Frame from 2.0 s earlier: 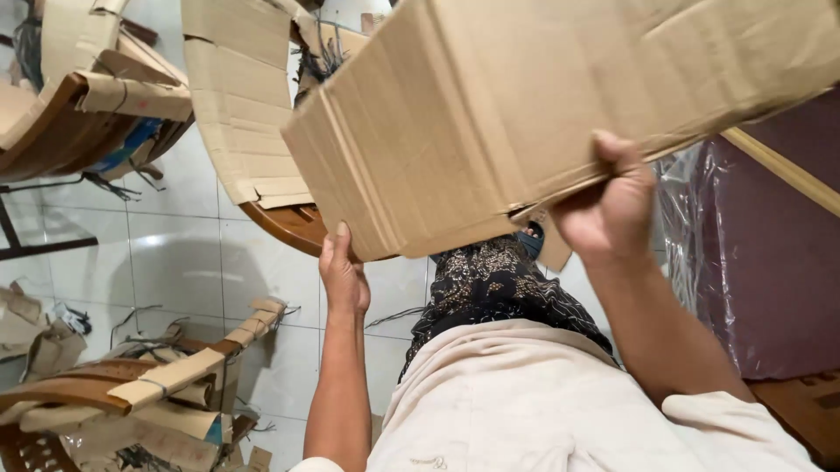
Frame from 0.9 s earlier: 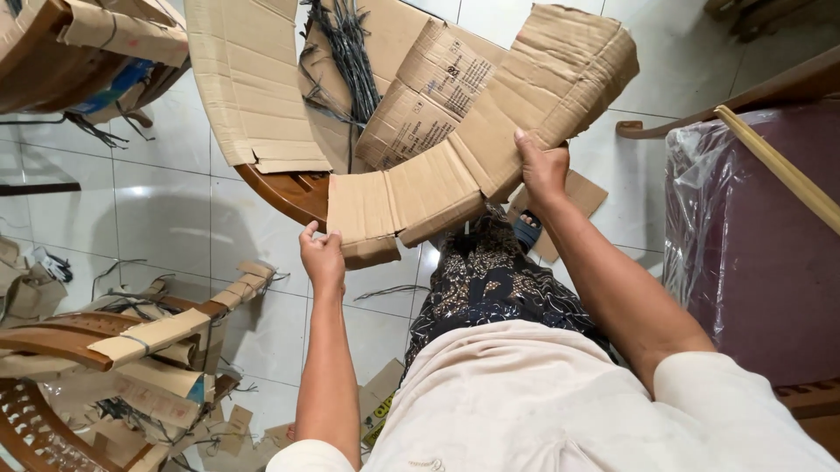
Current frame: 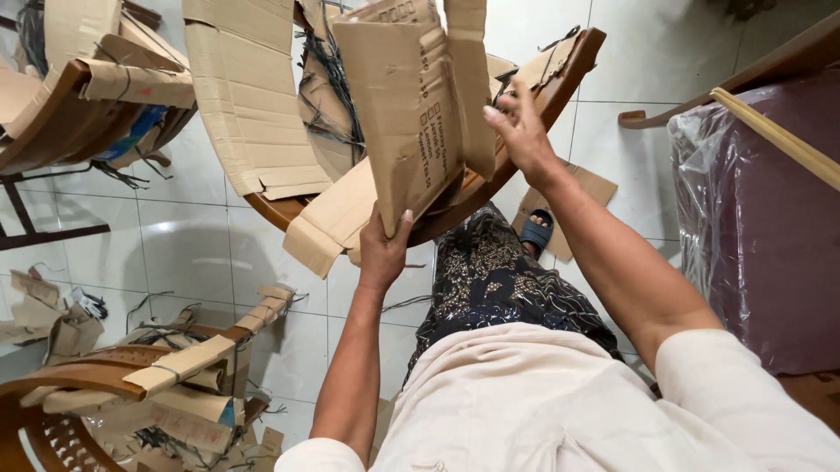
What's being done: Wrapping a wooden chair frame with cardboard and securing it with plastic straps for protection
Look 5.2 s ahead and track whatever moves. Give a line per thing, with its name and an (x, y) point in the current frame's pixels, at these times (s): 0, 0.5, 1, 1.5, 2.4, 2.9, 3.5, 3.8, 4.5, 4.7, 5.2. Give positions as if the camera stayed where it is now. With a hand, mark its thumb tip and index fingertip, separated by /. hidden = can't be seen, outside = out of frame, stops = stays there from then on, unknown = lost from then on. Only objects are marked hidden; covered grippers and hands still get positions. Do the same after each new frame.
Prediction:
long creased cardboard sheet: (407, 138) (526, 133) (496, 149) (483, 152) (478, 141) (486, 139) (478, 144) stops
printed cardboard piece: (407, 116) (407, 116) (407, 116) (407, 116) (407, 116) (419, 111) (391, 85) (382, 76) stops
black plastic strap: hidden hidden hidden hidden hidden hidden hidden hidden hidden (436, 110) (425, 94)
left hand: (408, 214)/(400, 204) (530, 189)/(525, 146) (462, 207)/(446, 196) (419, 258)/(402, 228) (475, 232)/(460, 188) (469, 214)/(457, 181) (459, 211)/(450, 184) (458, 210)/(452, 185) (467, 218)/(455, 186) stops
right hand: (486, 108)/(511, 76) (607, 124)/(578, 101) (552, 120)/(592, 116) (514, 132)/(567, 96) (528, 89)/(540, 81) (418, 58)/(386, 56) (380, 39)/(377, 42) (438, 53)/(445, 53) (475, 99)/(463, 94) (448, 115)/(443, 108) (437, 91)/(439, 89)

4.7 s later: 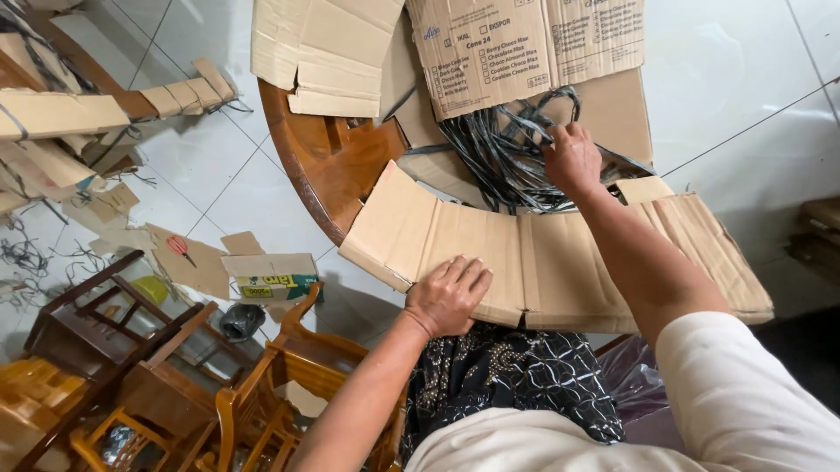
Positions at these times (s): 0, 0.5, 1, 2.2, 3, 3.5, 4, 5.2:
long creased cardboard sheet: (545, 266) (540, 269) (538, 285) (552, 288) (588, 282) (549, 241) (542, 227) (625, 357)
black plastic strap: (541, 131) (554, 136) (622, 281) (623, 298) (574, 300) (539, 300) (532, 264) (679, 326)
left hand: (469, 304)/(489, 275) (470, 300)/(487, 271) (471, 304)/(482, 271) (628, 256)/(617, 234) (662, 223)/(607, 223) (616, 221)/(585, 204) (587, 203)/(574, 188) (678, 315)/(687, 317)
right hand: (545, 150)/(549, 137) (568, 152)/(571, 147) (655, 378)/(652, 372) (616, 346)/(618, 331) (602, 356)/(585, 351) (637, 317)/(639, 312) (612, 265)/(594, 258) (664, 351)/(647, 343)

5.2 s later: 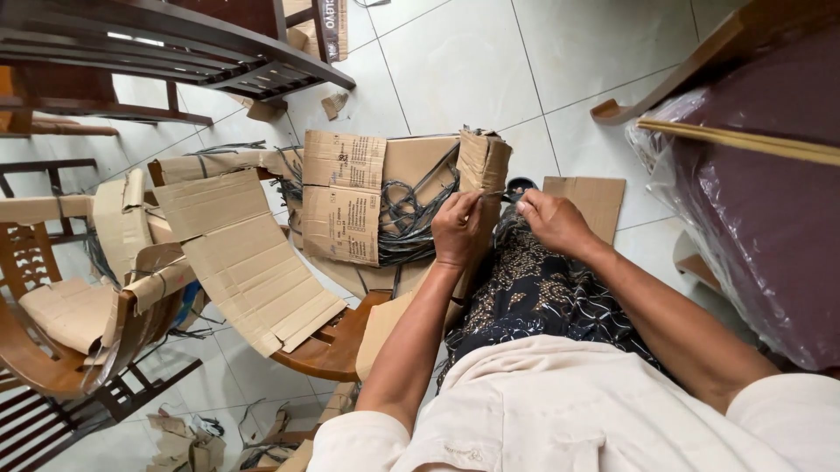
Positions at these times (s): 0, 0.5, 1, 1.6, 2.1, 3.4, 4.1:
black plastic strap: (499, 195) (497, 182) (500, 179) (490, 171) (491, 190) (486, 193) (498, 189)
left hand: (480, 197)/(483, 192) (505, 195)/(510, 189) (497, 174)/(496, 184) (492, 164)/(492, 176) (491, 164)/(489, 165) (473, 202)/(472, 211) (500, 206)/(475, 175)
right hand: (524, 209)/(524, 216) (503, 180)/(505, 188) (509, 184)/(506, 177) (495, 185)/(497, 177) (497, 201)/(494, 203) (508, 186)/(511, 193) (511, 185)/(514, 192)

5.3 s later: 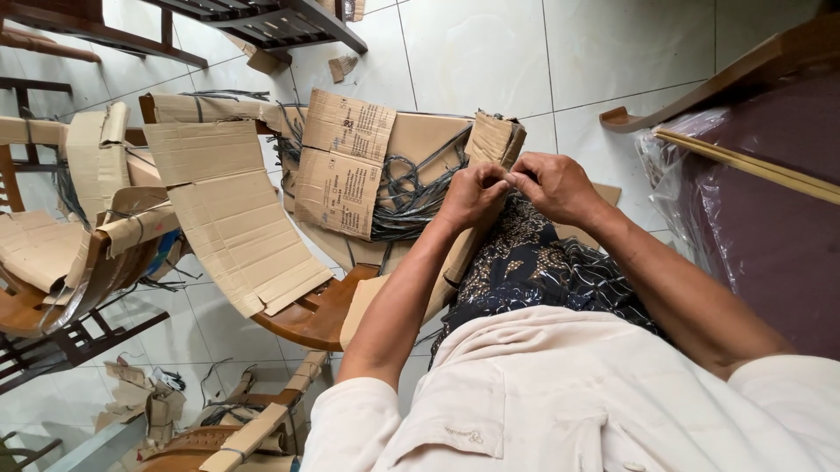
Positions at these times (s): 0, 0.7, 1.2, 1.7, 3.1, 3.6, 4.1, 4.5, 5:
left hand: (508, 184)/(510, 176) (504, 186)/(502, 179) (486, 198)/(481, 202) (502, 179)/(507, 185) (502, 174)/(499, 173) (498, 186)/(485, 156) (497, 184)/(501, 164) (501, 189)/(496, 179) (500, 186)/(495, 187)
right hand: (512, 175)/(515, 181) (543, 177)/(546, 190) (545, 179)/(545, 191) (537, 191)/(539, 196) (500, 182)/(502, 178) (502, 175)/(501, 171) (504, 182)/(501, 178) stops

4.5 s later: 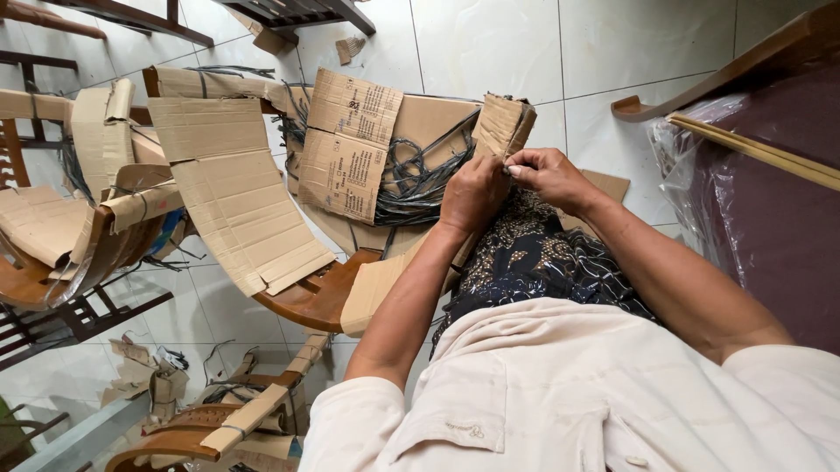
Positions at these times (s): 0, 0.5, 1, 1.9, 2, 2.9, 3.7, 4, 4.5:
long creased cardboard sheet: (440, 243) (440, 243) (440, 243) (373, 257) (382, 238) (321, 156) (336, 172) (338, 169) (345, 169)
curved wooden chair: (348, 212) (348, 212) (348, 212) (343, 217) (348, 212) (340, 249) (337, 258) stops
black plastic strap: (505, 165) (501, 162) (248, 105) stops
left hand: (507, 175)/(502, 165) (506, 171)/(501, 172) (459, 178)/(454, 166) (318, 304)/(316, 313) (327, 310)/(326, 320) (384, 329)/(396, 336) (334, 289)/(335, 316) (375, 191)/(355, 199) (387, 193)/(364, 202)
right hand: (510, 168)/(504, 170) (506, 163)/(505, 166) (532, 147)/(543, 134) (474, 142)/(487, 112) (480, 130)/(491, 103) (292, 82)/(286, 60) (333, 147)/(352, 132) (360, 163)/(367, 162) (370, 150)/(374, 149)

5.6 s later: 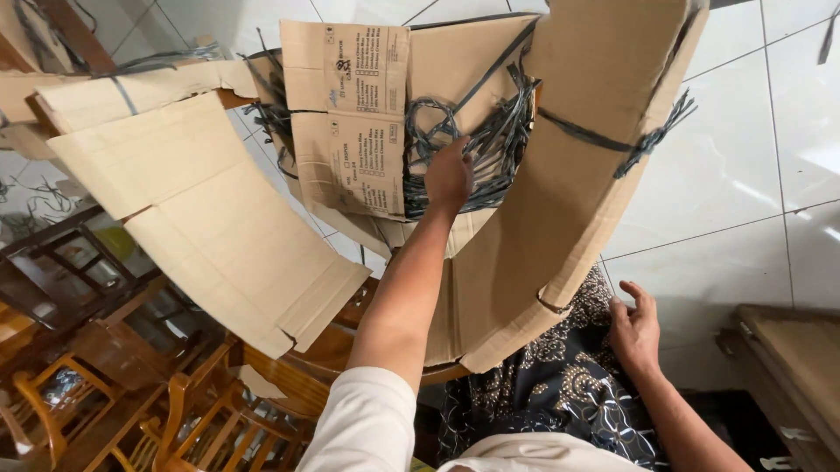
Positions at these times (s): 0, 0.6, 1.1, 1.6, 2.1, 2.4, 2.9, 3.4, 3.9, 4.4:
black plastic strap: hidden (479, 141) (424, 139) (281, 286) (225, 407) (320, 370) (394, 380) (394, 396) (377, 327) (458, 417)
left hand: (467, 155)/(463, 137) (490, 153)/(479, 145) (427, 170)/(437, 172) (279, 304)/(290, 304) outside/(4, 409) (74, 348)/(73, 338) (79, 380)/(101, 367) (29, 368)/(37, 352) outside (437, 441)/(440, 430)
right hand: (616, 300)/(624, 284) (604, 300)/(607, 283) (608, 311)/(609, 292) (548, 350)/(548, 325) (392, 406)/(395, 402) (516, 390)/(520, 373) (633, 358)/(637, 366) (722, 405)/(704, 415) (718, 430)/(700, 431) (491, 405)/(501, 395)

